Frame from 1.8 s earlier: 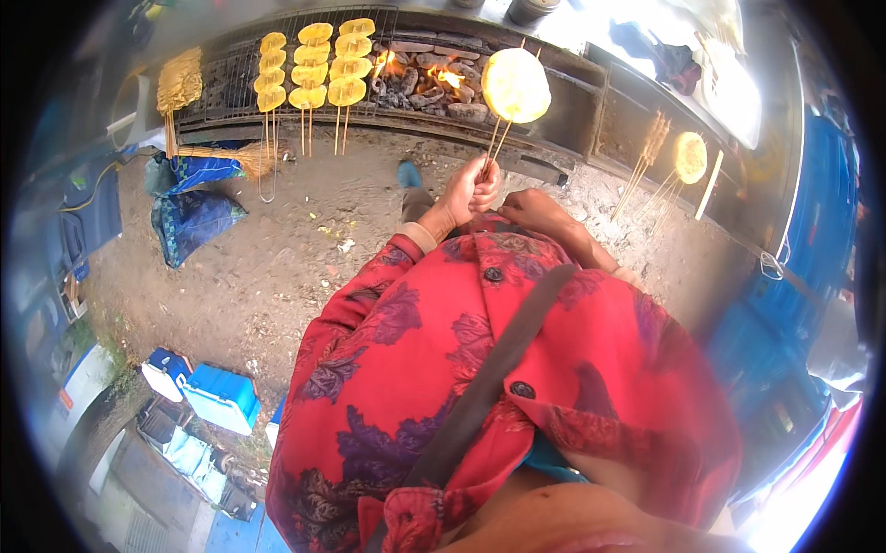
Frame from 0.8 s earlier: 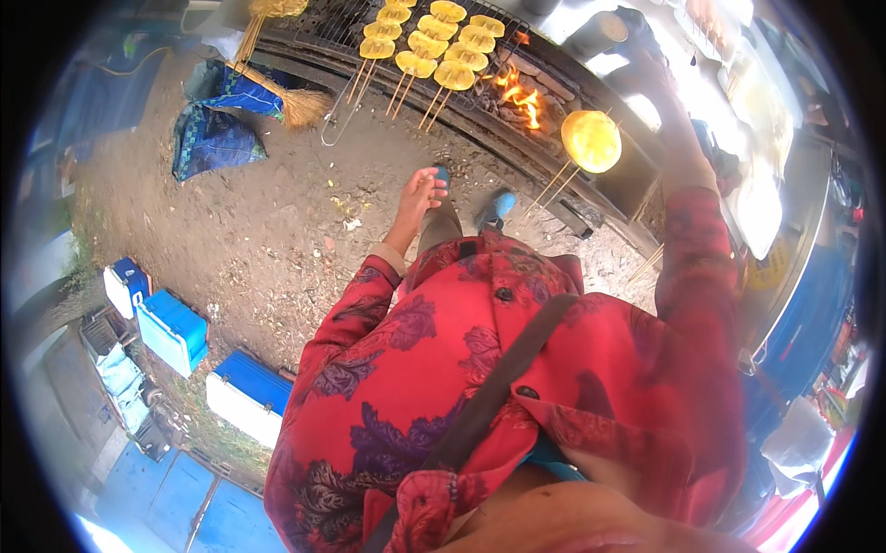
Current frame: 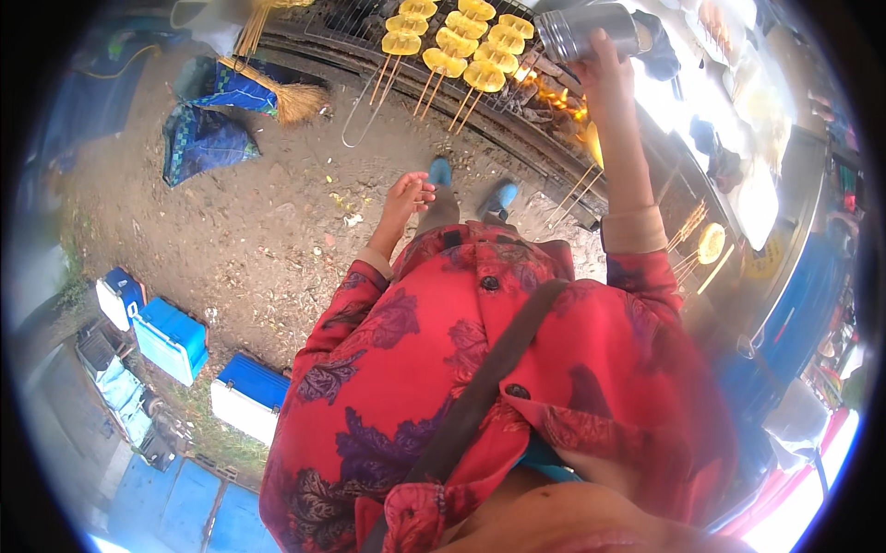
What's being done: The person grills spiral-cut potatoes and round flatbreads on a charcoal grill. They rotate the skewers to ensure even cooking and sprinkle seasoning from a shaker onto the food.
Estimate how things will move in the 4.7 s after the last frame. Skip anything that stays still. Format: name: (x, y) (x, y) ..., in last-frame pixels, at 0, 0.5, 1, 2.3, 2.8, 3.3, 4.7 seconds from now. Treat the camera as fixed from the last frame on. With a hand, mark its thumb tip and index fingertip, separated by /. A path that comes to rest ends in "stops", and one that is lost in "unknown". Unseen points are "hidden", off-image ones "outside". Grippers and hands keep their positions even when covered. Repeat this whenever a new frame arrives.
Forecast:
round flatbread on two sticks: (592, 144) (592, 144) (592, 144) (592, 144) (592, 144) (629, 130) (614, 147)
steel seasoning shaker: (587, 32) (566, 2) outside (541, 18) (680, 65) (640, 232) (690, 156)
left hand: (418, 180)/(425, 177) (412, 131)/(420, 123) (424, 116)/(433, 107) (438, 139)/(436, 146) (502, 193)/(505, 190) (560, 176)/(555, 193) (556, 195)/(559, 201)
right hand: (619, 36)/(593, 24) outside outside (582, 22)/(567, 18) (662, 51)/(653, 43) (660, 238)/(640, 224) (692, 155)/(688, 148)

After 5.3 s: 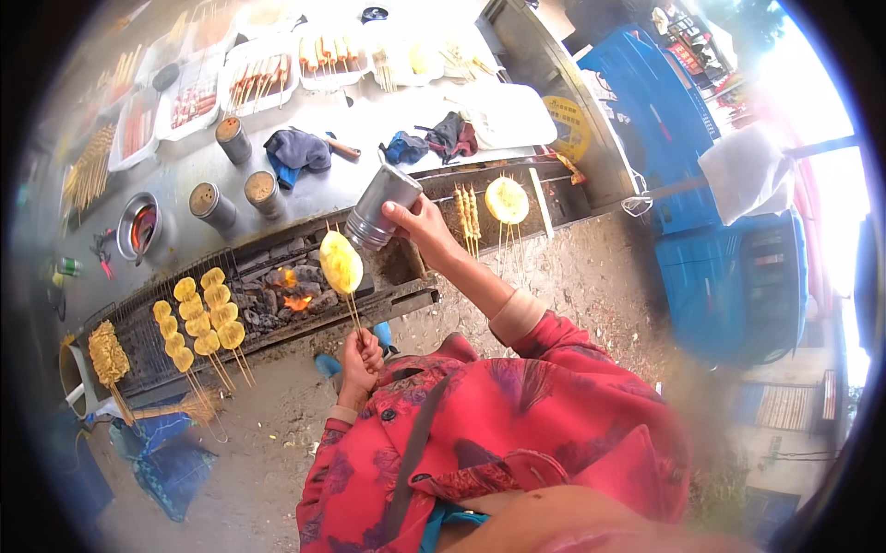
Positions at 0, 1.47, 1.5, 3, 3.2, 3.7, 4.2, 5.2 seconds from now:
round flatbread on two sticks: (341, 263) hidden hidden (321, 280) (321, 280) (301, 284) (299, 285) (294, 282)
steel seasoning shaker: (383, 207) (382, 214) (383, 218) (313, 196) (297, 196) stops
steel seasoning shaker: (234, 140) hidden hidden hidden hidden hidden (310, 213) (300, 223)
right hand: (392, 208)/(390, 193) (392, 205)/(391, 203) (396, 207)/(394, 206) (313, 194)/(309, 174) (238, 198)/(233, 174) (241, 194)/(245, 180) (317, 215)/(312, 210) (302, 214)/(303, 206)

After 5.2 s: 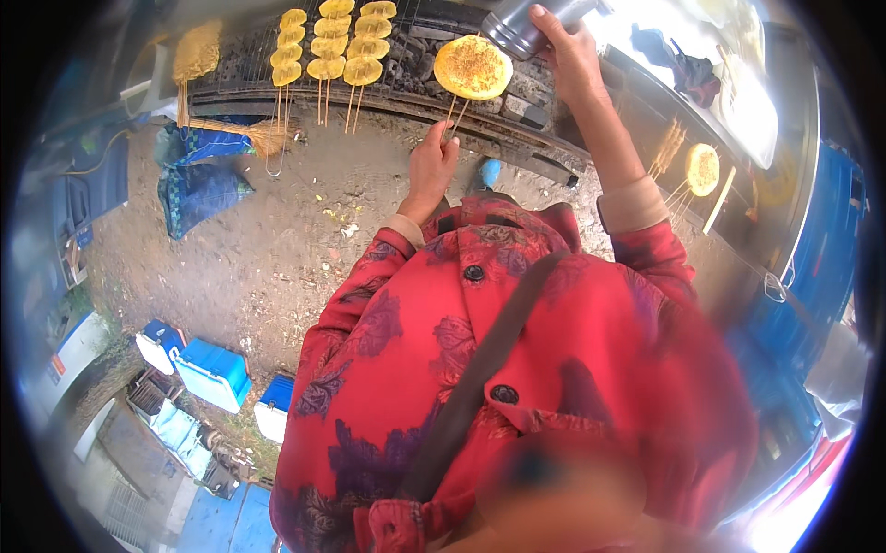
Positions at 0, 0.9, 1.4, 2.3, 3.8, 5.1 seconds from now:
steel seasoning shaker: (537, 18) (549, 16) outside outside outside outside
left hand: (456, 145)/(448, 129) (430, 144)/(449, 145) (400, 163)/(411, 158) (350, 166)/(355, 157) (339, 115)/(335, 112) (368, 136)/(378, 138)
right hand: (548, 11)/(542, 10) (548, 15)/(550, 17) outside outside outside outside

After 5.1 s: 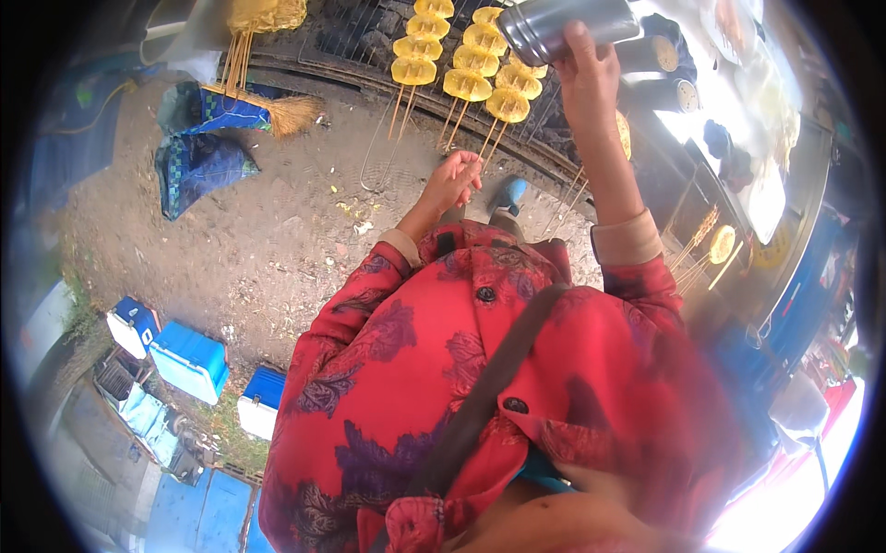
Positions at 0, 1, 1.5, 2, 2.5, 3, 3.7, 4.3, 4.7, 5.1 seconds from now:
round flatbread on two sticks: (622, 135) (622, 135) (622, 135) (622, 135) (605, 135) (689, 146) (722, 232) stops
steel seasoning shaker: (669, 94) (669, 94) (669, 94) (669, 94) (669, 94) (669, 94) (669, 94) (674, 92) (666, 68) (602, 44)
steel seasoning shaker: (568, 24) (638, 48) (622, 52) (648, 48) (667, 31) (682, 17) hidden hidden hidden hidden
left hand: (479, 159)/(480, 160) (485, 145)/(498, 149) (474, 172)/(491, 183) (485, 191)/(492, 198) (559, 189)/(566, 201) (621, 191)/(621, 206) (530, 183)/(535, 171) (419, 204)/(419, 190) (409, 177)/(412, 165) (397, 183)/(401, 172)
right hand: (564, 15)/(558, 18) (639, 48)/(625, 43) (638, 55)/(621, 48) (627, 20)/(638, 16) outside (638, 208)/(623, 191) (710, 255)/(704, 265) (670, 88)/(679, 79) (659, 76)/(643, 55) (591, 49)/(590, 42)

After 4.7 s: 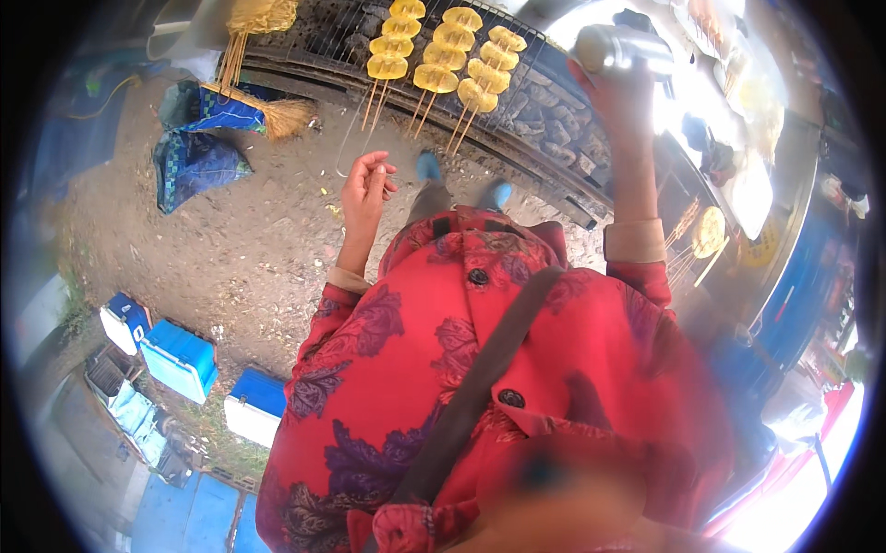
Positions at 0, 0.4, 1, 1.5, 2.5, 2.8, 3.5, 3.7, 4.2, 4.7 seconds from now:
steel seasoning shaker: (623, 53) (560, 35) (539, 16) (530, 163) (523, 73) (498, 38) (515, 37) (549, 37) (495, 192) (508, 256)
left hand: (381, 168)/(385, 157) (370, 174)/(375, 164) (355, 150)/(357, 139) (335, 140)/(330, 122) (370, 142)/(383, 126) (361, 137)/(375, 124) (365, 146)/(382, 134) (366, 145)/(383, 133) (400, 154)/(417, 143) (456, 120)/(461, 133)
right hand: (618, 62)/(604, 45) (549, 40)/(552, 37) (551, 19)/(539, 13) (563, 166)/(518, 152) (518, 78)/(531, 79) (502, 41)/(520, 45) (511, 38)/(524, 43) (539, 20)/(549, 30) (528, 217)/(494, 179) (532, 275)/(508, 246)

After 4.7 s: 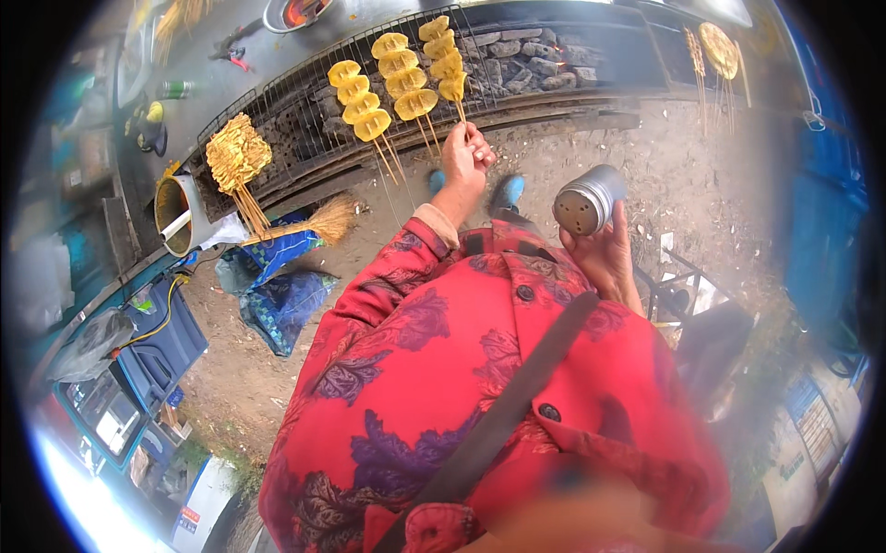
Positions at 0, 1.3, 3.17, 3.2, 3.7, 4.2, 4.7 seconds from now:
steel seasoning shaker: (590, 199) (571, 159) (361, 61) (357, 61) (355, 30) (353, 55) (380, 19)
left hand: (460, 123)/(473, 130) (434, 134)/(441, 131) (379, 167)/(379, 171) (378, 167)/(379, 171) (368, 178)/(376, 178) (382, 172)/(373, 164) (377, 157)/(394, 166)
right hand: (620, 200)/(584, 190) (589, 158)/(561, 152) (354, 75)/(372, 53) (351, 79)/(369, 56) (348, 44)/(365, 29) (345, 64)/(372, 47) (374, 30)/(387, 22)

